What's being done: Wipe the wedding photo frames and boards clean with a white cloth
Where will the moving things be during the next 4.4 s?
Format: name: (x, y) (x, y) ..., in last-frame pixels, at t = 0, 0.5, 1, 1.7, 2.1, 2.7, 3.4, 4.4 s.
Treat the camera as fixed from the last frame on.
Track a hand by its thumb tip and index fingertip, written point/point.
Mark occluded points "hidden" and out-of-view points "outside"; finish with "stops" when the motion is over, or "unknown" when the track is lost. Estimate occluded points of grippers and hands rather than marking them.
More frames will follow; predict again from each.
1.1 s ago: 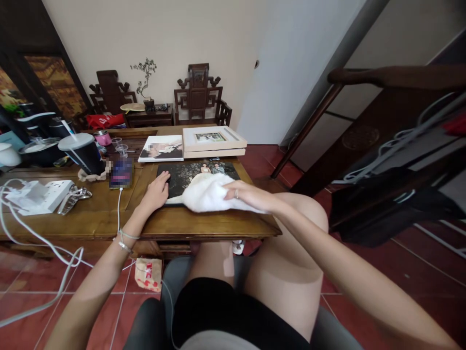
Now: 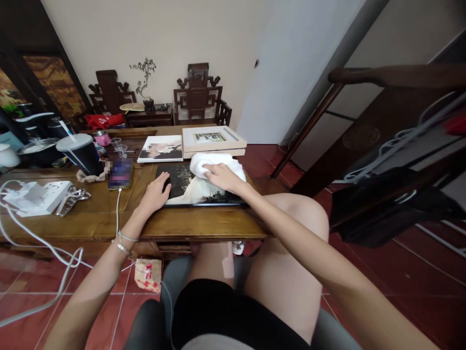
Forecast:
white cloth: (215, 166) (220, 178) (227, 191) (226, 169) (228, 191) (224, 171) (205, 163) (196, 162)

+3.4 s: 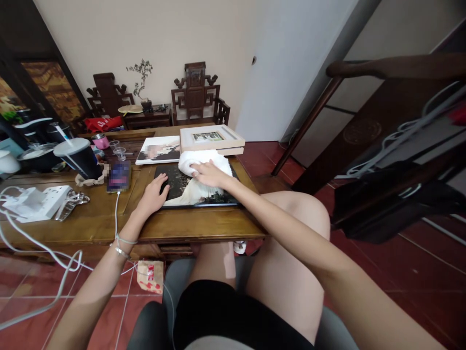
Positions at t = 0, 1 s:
right hand: (194, 173)/(189, 172) (183, 171)/(179, 171)

